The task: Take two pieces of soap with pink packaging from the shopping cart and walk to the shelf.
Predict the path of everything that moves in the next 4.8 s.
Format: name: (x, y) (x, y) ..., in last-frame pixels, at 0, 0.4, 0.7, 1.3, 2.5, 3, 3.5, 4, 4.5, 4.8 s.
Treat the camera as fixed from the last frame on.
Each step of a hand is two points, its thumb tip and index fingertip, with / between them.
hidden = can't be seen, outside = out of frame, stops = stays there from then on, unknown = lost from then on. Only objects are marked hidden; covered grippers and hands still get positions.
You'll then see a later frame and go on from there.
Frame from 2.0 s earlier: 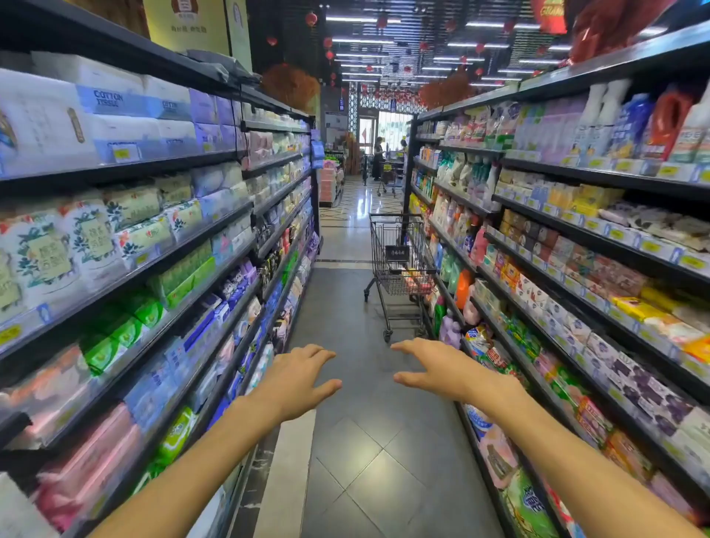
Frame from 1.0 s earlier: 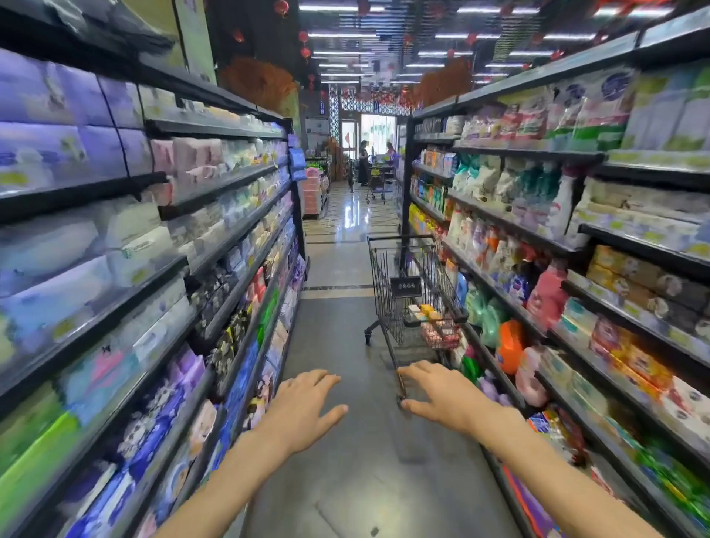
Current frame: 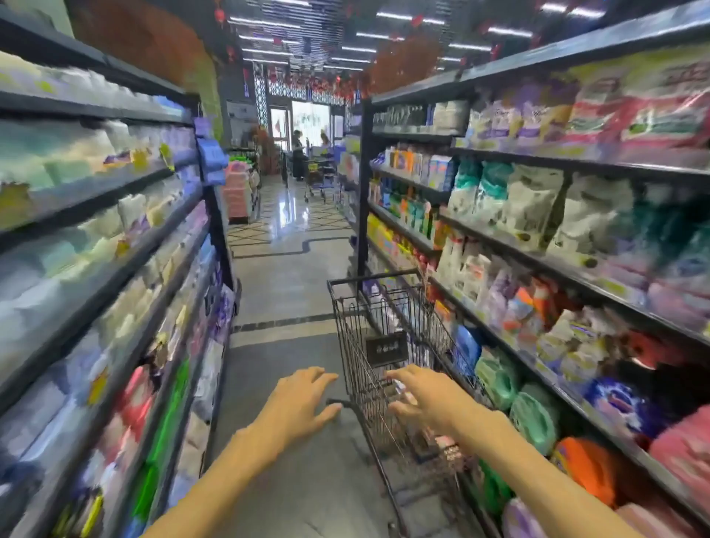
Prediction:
pink and white soap box: hidden (430, 423) (430, 423) (430, 423) (430, 423) (421, 408) (421, 400) (445, 366) (507, 317) (563, 346)
pink soap box with yellow-green trim: hidden (447, 446) (447, 446) (447, 446) (447, 446) (445, 449) (444, 436) (462, 387) (520, 351) (559, 388)
left hand: (342, 403)/(337, 370) (386, 312)/(383, 299) (421, 294)/(424, 284) (456, 318)/(467, 317) (421, 419)/(435, 419) (415, 405)/(424, 404) (414, 397)/(423, 397) (439, 361)/(445, 362) (497, 314)/(512, 311) (548, 336)/(572, 333)
right hand: (390, 402)/(387, 368) (417, 317)/(421, 300) (448, 299)/(455, 288) (481, 325)/(498, 323) (444, 428)/(454, 429) (445, 453)/(462, 455) (453, 437)/(461, 438) (456, 391)/(465, 393) (513, 358)/(529, 360) (548, 392)/(579, 410)

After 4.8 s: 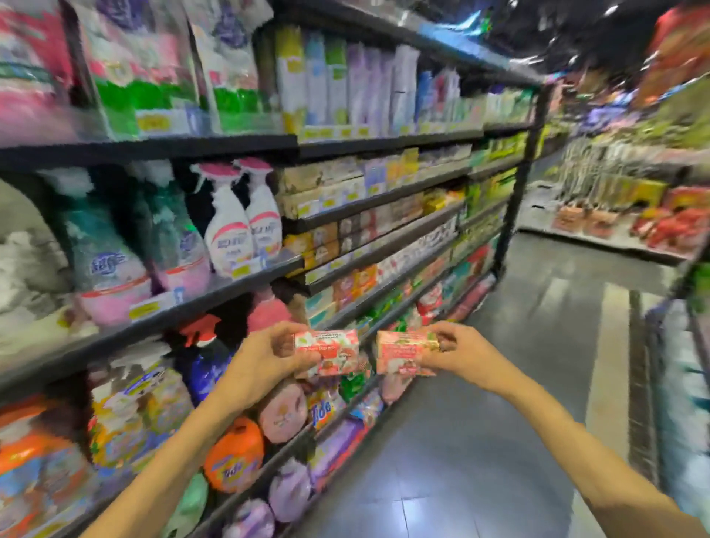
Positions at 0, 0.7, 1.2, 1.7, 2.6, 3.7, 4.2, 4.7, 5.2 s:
pink and white soap box: (327, 352) (548, 267) (541, 221) (493, 201) (427, 204) (411, 217) stops
pink soap box with yellow-green trim: (407, 353) (614, 272) (591, 224) (524, 202) (443, 198) (421, 211) stops
left hand: (315, 363)/(311, 339) (549, 263)/(542, 252) (540, 217)/(537, 211) (493, 199)/(489, 194) (427, 204)/(418, 200) (410, 216)/(402, 213) (410, 216)/(402, 213) (409, 216)/(402, 214) (419, 216)/(411, 214)
right hand: (415, 362)/(418, 344) (623, 275)/(621, 263) (597, 226)/(596, 220) (529, 202)/(524, 198) (449, 195)/(440, 193) (428, 208)/(420, 204) stops

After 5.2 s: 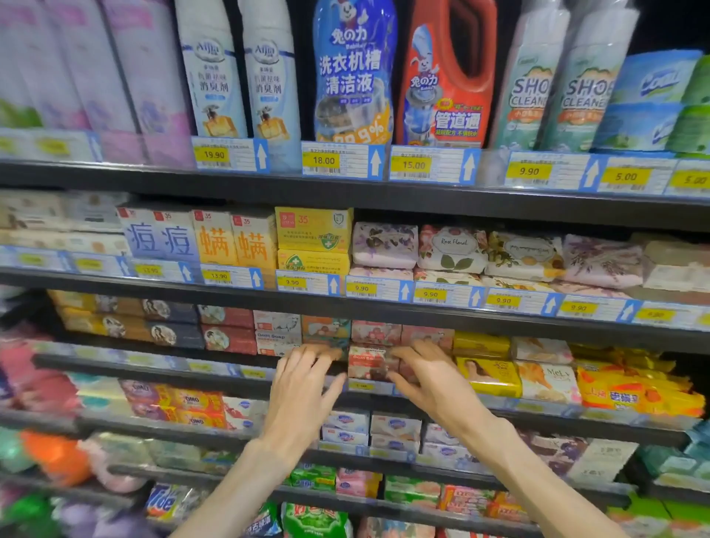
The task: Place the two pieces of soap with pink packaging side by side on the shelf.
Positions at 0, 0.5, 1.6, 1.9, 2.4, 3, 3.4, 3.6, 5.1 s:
left hand: (341, 375)/(333, 358) outside unknown
right hand: (392, 374)/(392, 357) (116, 518)/(118, 478) unknown

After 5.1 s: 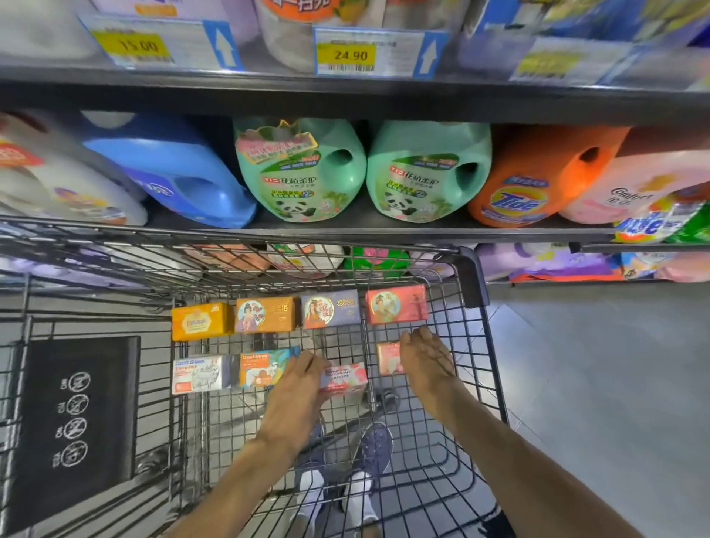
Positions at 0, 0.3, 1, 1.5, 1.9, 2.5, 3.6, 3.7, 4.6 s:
pink and white soap box: hidden (334, 382) outside hidden hidden hidden hidden hidden hidden
pink soap box with yellow-green trim: (396, 358) (387, 368) outside hidden hidden hidden hidden hidden hidden
right hand: (407, 339)/(408, 344) (396, 358)/(396, 347) outside unknown

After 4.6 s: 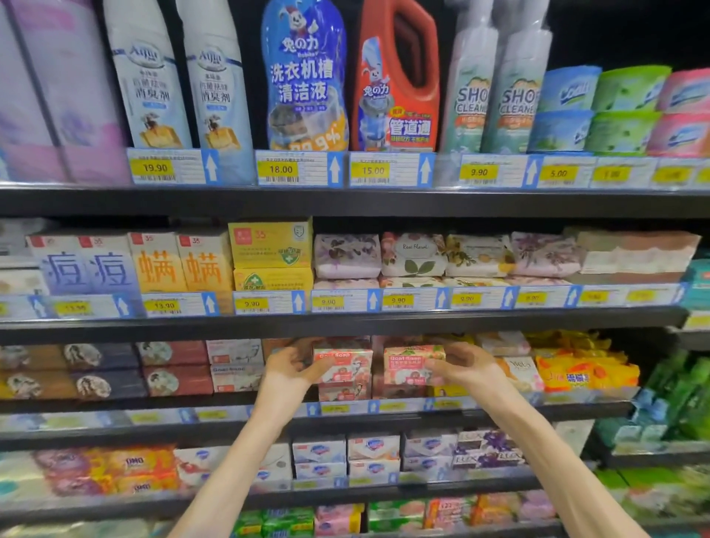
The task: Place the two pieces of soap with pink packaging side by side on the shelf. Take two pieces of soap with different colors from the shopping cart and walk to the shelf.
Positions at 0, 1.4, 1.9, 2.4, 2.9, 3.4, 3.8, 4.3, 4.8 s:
pink soap box with yellow-green trim: (414, 365) (401, 358) (401, 358) (403, 358) (403, 358) hidden hidden hidden hidden
left hand: (334, 360)/(325, 343) (332, 362)/(314, 355) (334, 362)/(310, 356) (326, 379)/(306, 357) outside unknown
right hand: (425, 362)/(434, 346) (413, 352)/(436, 357) (413, 353)/(435, 357) (415, 381)/(429, 355) outside/(180, 505) unknown

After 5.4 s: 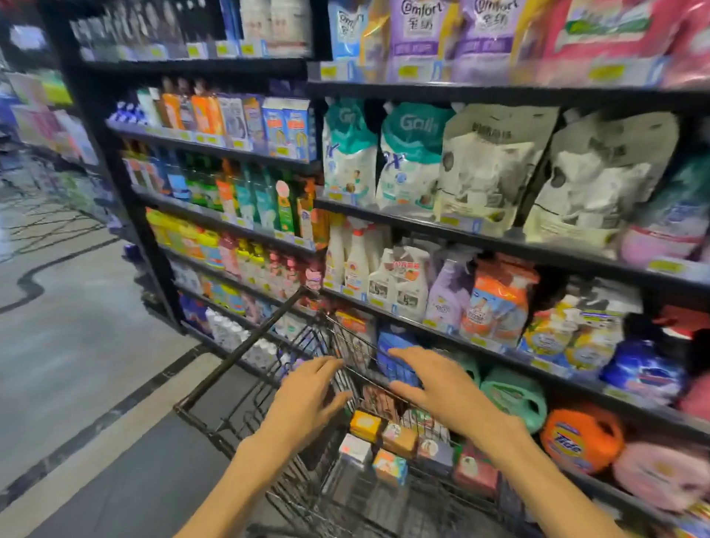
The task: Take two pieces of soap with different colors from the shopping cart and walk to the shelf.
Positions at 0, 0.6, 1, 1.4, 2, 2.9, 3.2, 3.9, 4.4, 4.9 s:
white Goat Soap box: (355, 448) (355, 448) (355, 448) (355, 448) (358, 451) (370, 435) (402, 398) outside hidden hidden
orange and teal Goat Soap box: (389, 466) (389, 466) (389, 466) (389, 466) (388, 463) (402, 458) (441, 433) outside hidden hidden
left hand: (354, 390)/(345, 360) (362, 390)/(358, 378) (349, 437)/(348, 420) (354, 450)/(346, 430) (352, 453)/(350, 435) (367, 436)/(367, 431) (395, 397)/(396, 390) outside unknown
right hand: (390, 383)/(389, 347) (406, 382)/(417, 378) (395, 439)/(399, 429) (394, 455)/(400, 452) (388, 457)/(400, 463) (407, 456)/(411, 452) (452, 435)/(455, 438) outside unknown

